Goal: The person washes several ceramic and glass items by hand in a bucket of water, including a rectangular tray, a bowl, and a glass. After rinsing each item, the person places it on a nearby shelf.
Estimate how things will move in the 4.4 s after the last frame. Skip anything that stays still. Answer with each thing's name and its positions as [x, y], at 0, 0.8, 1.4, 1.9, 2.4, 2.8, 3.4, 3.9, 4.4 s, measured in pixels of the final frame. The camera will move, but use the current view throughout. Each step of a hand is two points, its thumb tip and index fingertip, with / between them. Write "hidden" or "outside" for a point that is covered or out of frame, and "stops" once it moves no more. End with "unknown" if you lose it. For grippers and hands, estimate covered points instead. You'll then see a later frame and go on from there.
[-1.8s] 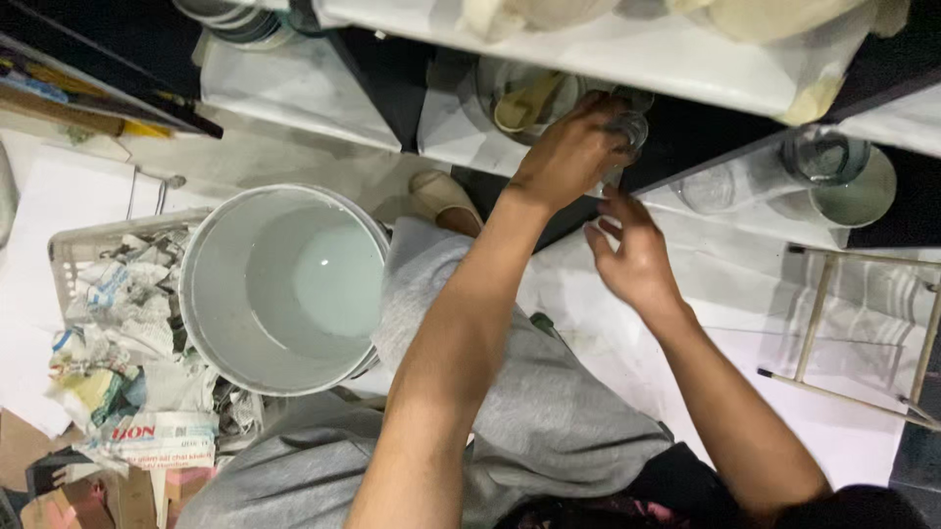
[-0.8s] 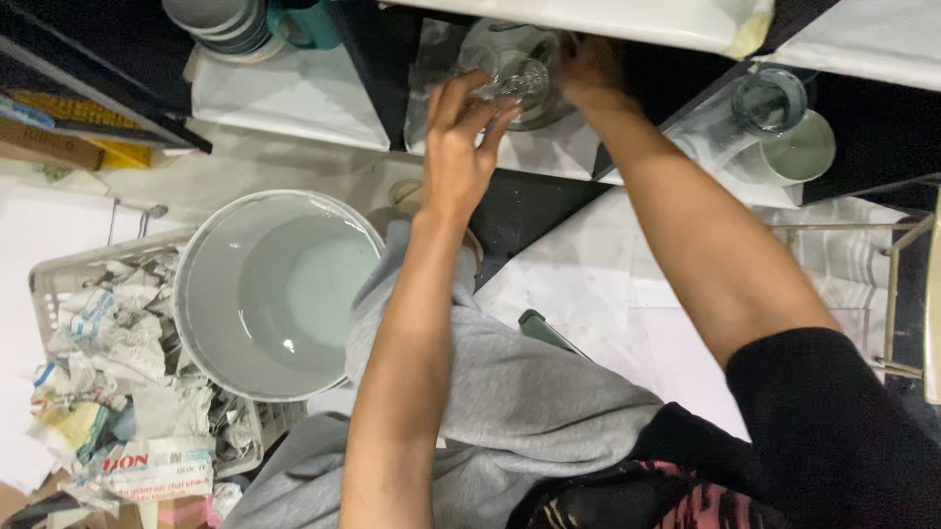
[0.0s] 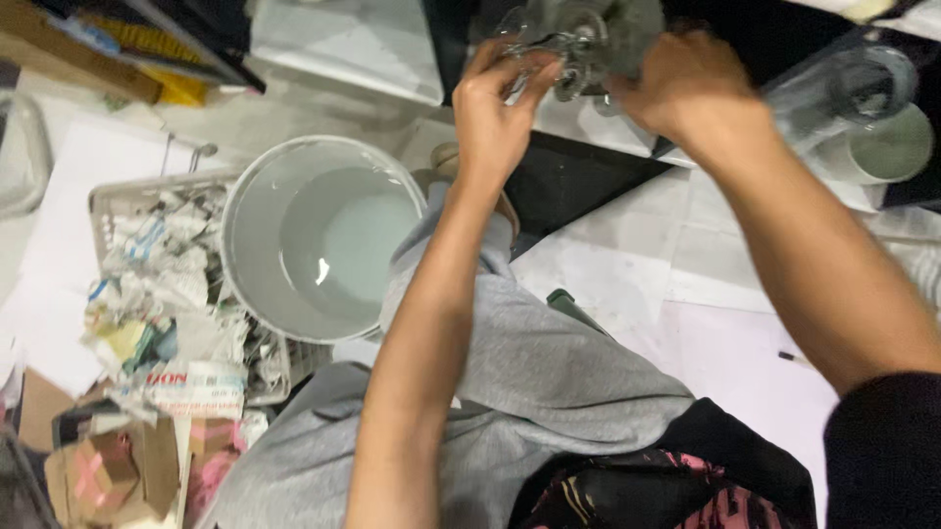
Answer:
clear stemmed glass: [551, 56] [326, 247] hidden hidden hidden hidden hidden hidden hidden
clear stemmed glass: [625, 91] [365, 232] hidden hidden hidden hidden hidden hidden hidden
left hand: [556, 69]/[550, 53] [335, 240]/[322, 234] [407, 268]/[393, 257] [395, 261]/[387, 253] [361, 245]/[357, 239] [335, 273]/[328, 247] [343, 287]/[328, 247] [361, 183]/[349, 137] outside
right hand: [609, 85]/[656, 78] [362, 212]/[352, 211] [399, 253]/[399, 247] [398, 260]/[393, 251] [371, 231]/[367, 224] [345, 233]/[339, 230] [370, 238]/[357, 236] [485, 219]/[459, 191] outside

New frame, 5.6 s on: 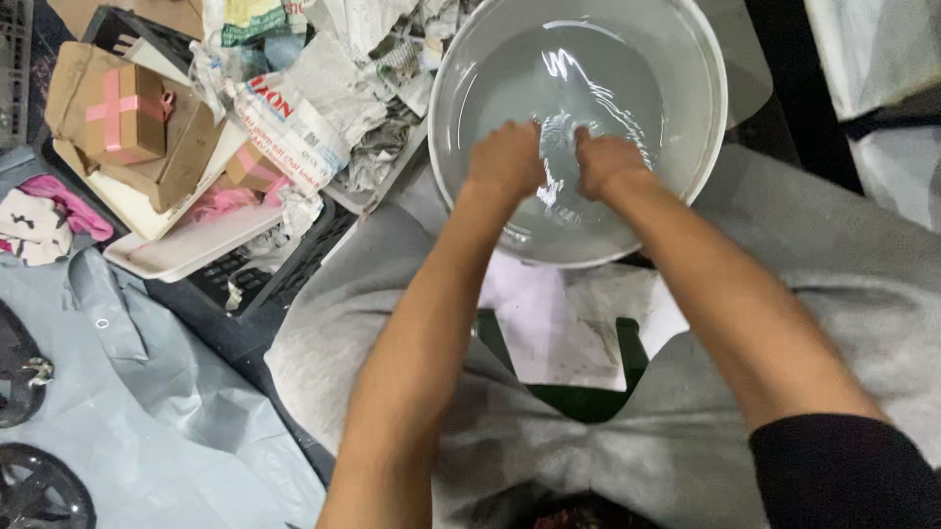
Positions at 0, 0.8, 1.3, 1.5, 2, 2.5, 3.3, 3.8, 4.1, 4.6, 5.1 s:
small clear footed glass: [565, 147] [542, 172] [533, 126] [536, 116] [564, 124] [560, 136] [570, 160] [561, 127] [577, 126] [584, 121] [609, 124]
left hand: [535, 158]/[534, 134] [523, 198]/[523, 181] [533, 161]/[523, 146] [546, 138]/[543, 125] [565, 149]/[573, 126] [561, 159]/[570, 121] [569, 188]/[564, 166] [597, 155]/[566, 126] [596, 152]/[579, 135] [583, 114]/[598, 153] [623, 173]/[617, 129]
right hand: [590, 182]/[586, 129] [545, 185]/[552, 175] [513, 123]/[533, 123] [515, 122]/[537, 113] [563, 167]/[573, 141] [567, 164]/[573, 138] [572, 150]/[575, 139] [558, 102]/[567, 93] [568, 102]/[578, 95] [576, 83]/[571, 91] [595, 71]/[592, 76]

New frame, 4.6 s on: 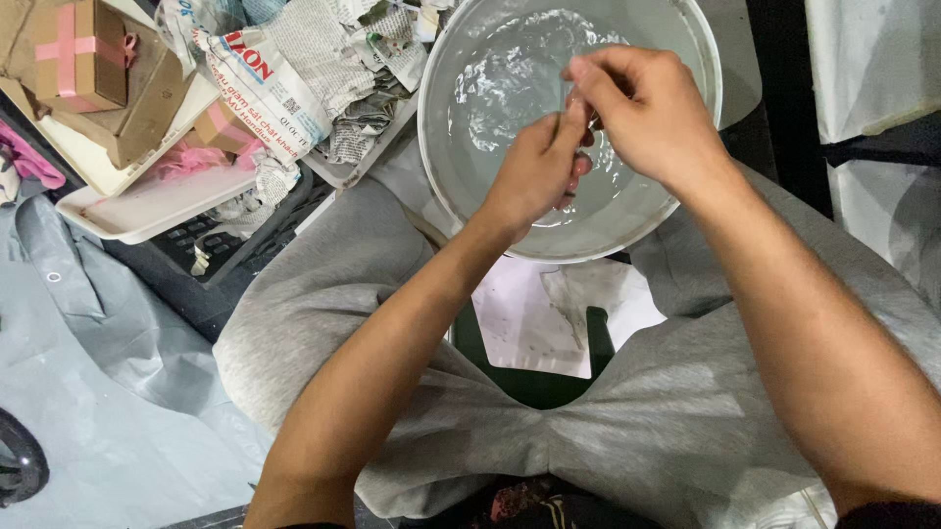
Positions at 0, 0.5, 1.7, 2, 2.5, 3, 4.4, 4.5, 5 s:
small clear footed glass: [579, 112] [604, 118] [581, 101] [561, 127] [545, 157] [546, 146] [585, 161] [584, 158] [571, 178]
left hand: [578, 104]/[588, 146] [612, 169]/[610, 124] [568, 105]/[562, 143] [560, 157]/[535, 137] [519, 183]/[520, 171] [555, 172]/[548, 154] [568, 73]/[630, 110] [566, 70]/[627, 111] [578, 85]/[605, 159]
right hand: [577, 71]/[570, 79] [597, 61]/[593, 67] [600, 65]/[600, 72] [577, 99]/[579, 108] [555, 160]/[562, 157] [553, 157]/[557, 148] [643, 106]/[608, 99] [635, 129]/[606, 114] [592, 177]/[579, 183]

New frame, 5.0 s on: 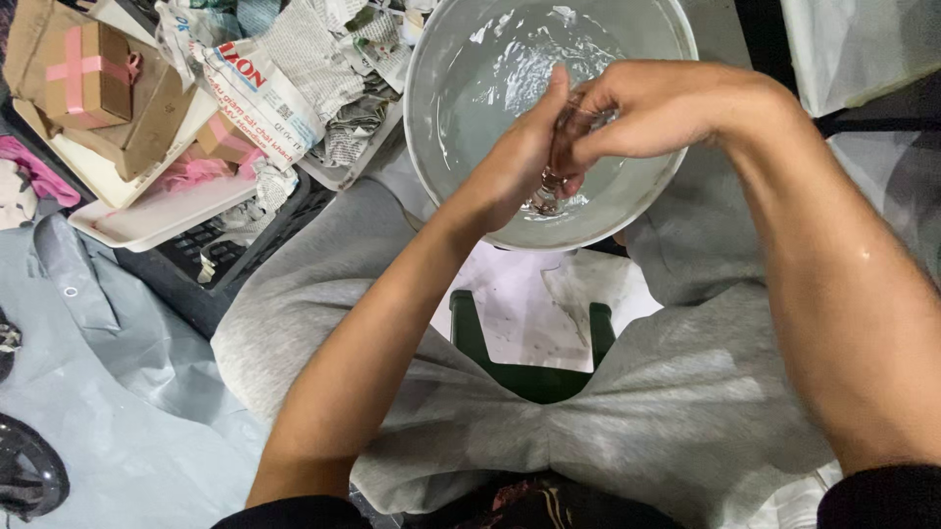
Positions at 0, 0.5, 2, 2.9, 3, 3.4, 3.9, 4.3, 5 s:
small clear footed glass: [556, 165] [558, 138] [600, 100] [560, 100] [563, 93] [564, 58] [551, 74] [566, 69] [578, 59]
left hand: [557, 69]/[589, 143] [537, 97]/[561, 94] [584, 101]/[615, 88] [581, 135]/[577, 80] [581, 137]/[580, 78] [566, 110]/[557, 43] [545, 100]/[530, 43] [530, 72]/[530, 38] [563, 80]/[555, 82]
right hand: [575, 162]/[564, 170] [536, 145]/[560, 69] [634, 29]/[639, 1] [573, 71]/[548, 61] [574, 84]/[545, 60] [578, 69]/[546, 15] [573, 110]/[584, 32] [581, 116]/[594, 68] [585, 111]/[608, 53]

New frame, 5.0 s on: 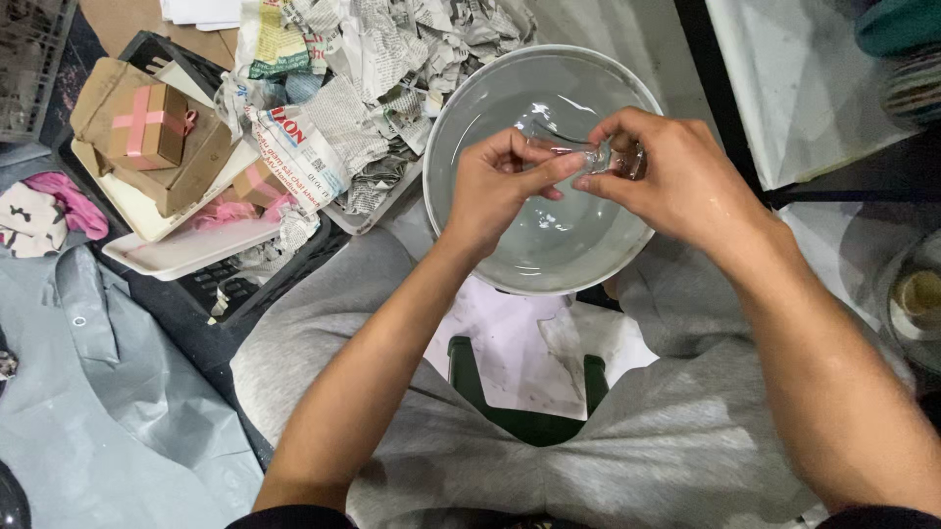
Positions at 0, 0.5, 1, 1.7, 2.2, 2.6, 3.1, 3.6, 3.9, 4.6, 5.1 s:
small clear footed glass: [576, 147] [585, 146] [577, 157] [589, 139] [579, 147] [567, 179] [552, 176] [585, 167] [589, 178] [780, 277] [890, 404]
left hand: [564, 161]/[557, 162] [575, 178]/[596, 152] [557, 161]/[583, 167] [531, 135]/[516, 141] [537, 169]/[526, 143] [542, 153]/[541, 131] [559, 153]/[542, 121] [574, 179]/[563, 154] [579, 182]/[569, 143] [552, 200]/[588, 145] [631, 236]/[655, 202]
right hand: [582, 186]/[599, 144] [609, 115]/[612, 152] [580, 167]/[577, 161] [594, 129]/[624, 119] [591, 146]/[605, 131] [553, 215]/[555, 171] [551, 202]/[565, 203] [563, 192]/[577, 199] [567, 191]/[580, 185] [750, 291]/[818, 252] [894, 392]/[871, 380]

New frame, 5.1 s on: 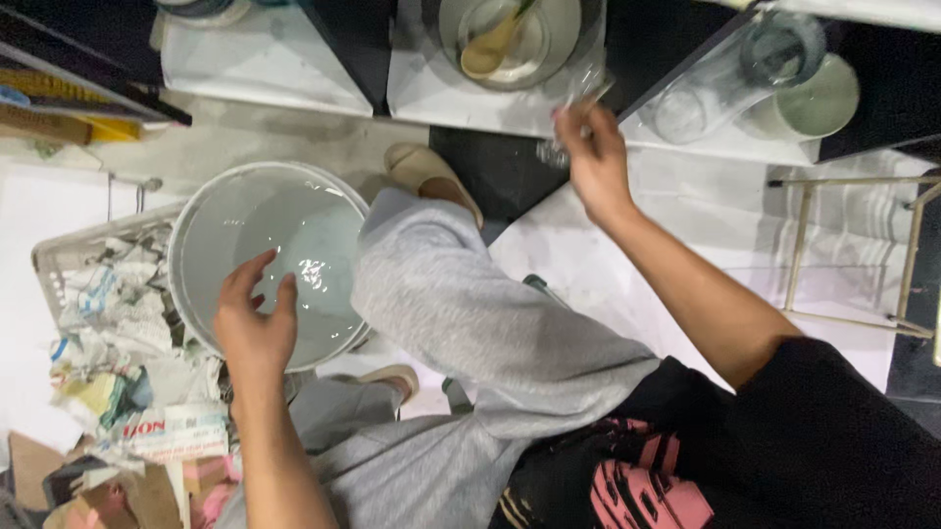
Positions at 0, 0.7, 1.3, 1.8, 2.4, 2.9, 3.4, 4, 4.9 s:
small clear footed glass: [573, 118] [544, 86] [617, 55] hidden hidden hidden hidden hidden hidden
left hand: [288, 280]/[270, 252] [316, 266]/[301, 239] [554, 150]/[560, 117] [508, 127]/[521, 92] [324, 177]/[300, 148] [114, 313]/[177, 235] [248, 274]/[298, 258] [366, 255]/[361, 254] [362, 259]/[372, 268]
right hand: [555, 115]/[553, 120] [534, 80]/[526, 75] [609, 49]/[614, 39] [611, 31]/[601, 24] [651, 46]/[637, 34] [378, 137]/[328, 136] [307, 263]/[305, 246] [381, 266]/[380, 256] [386, 278]/[385, 272]

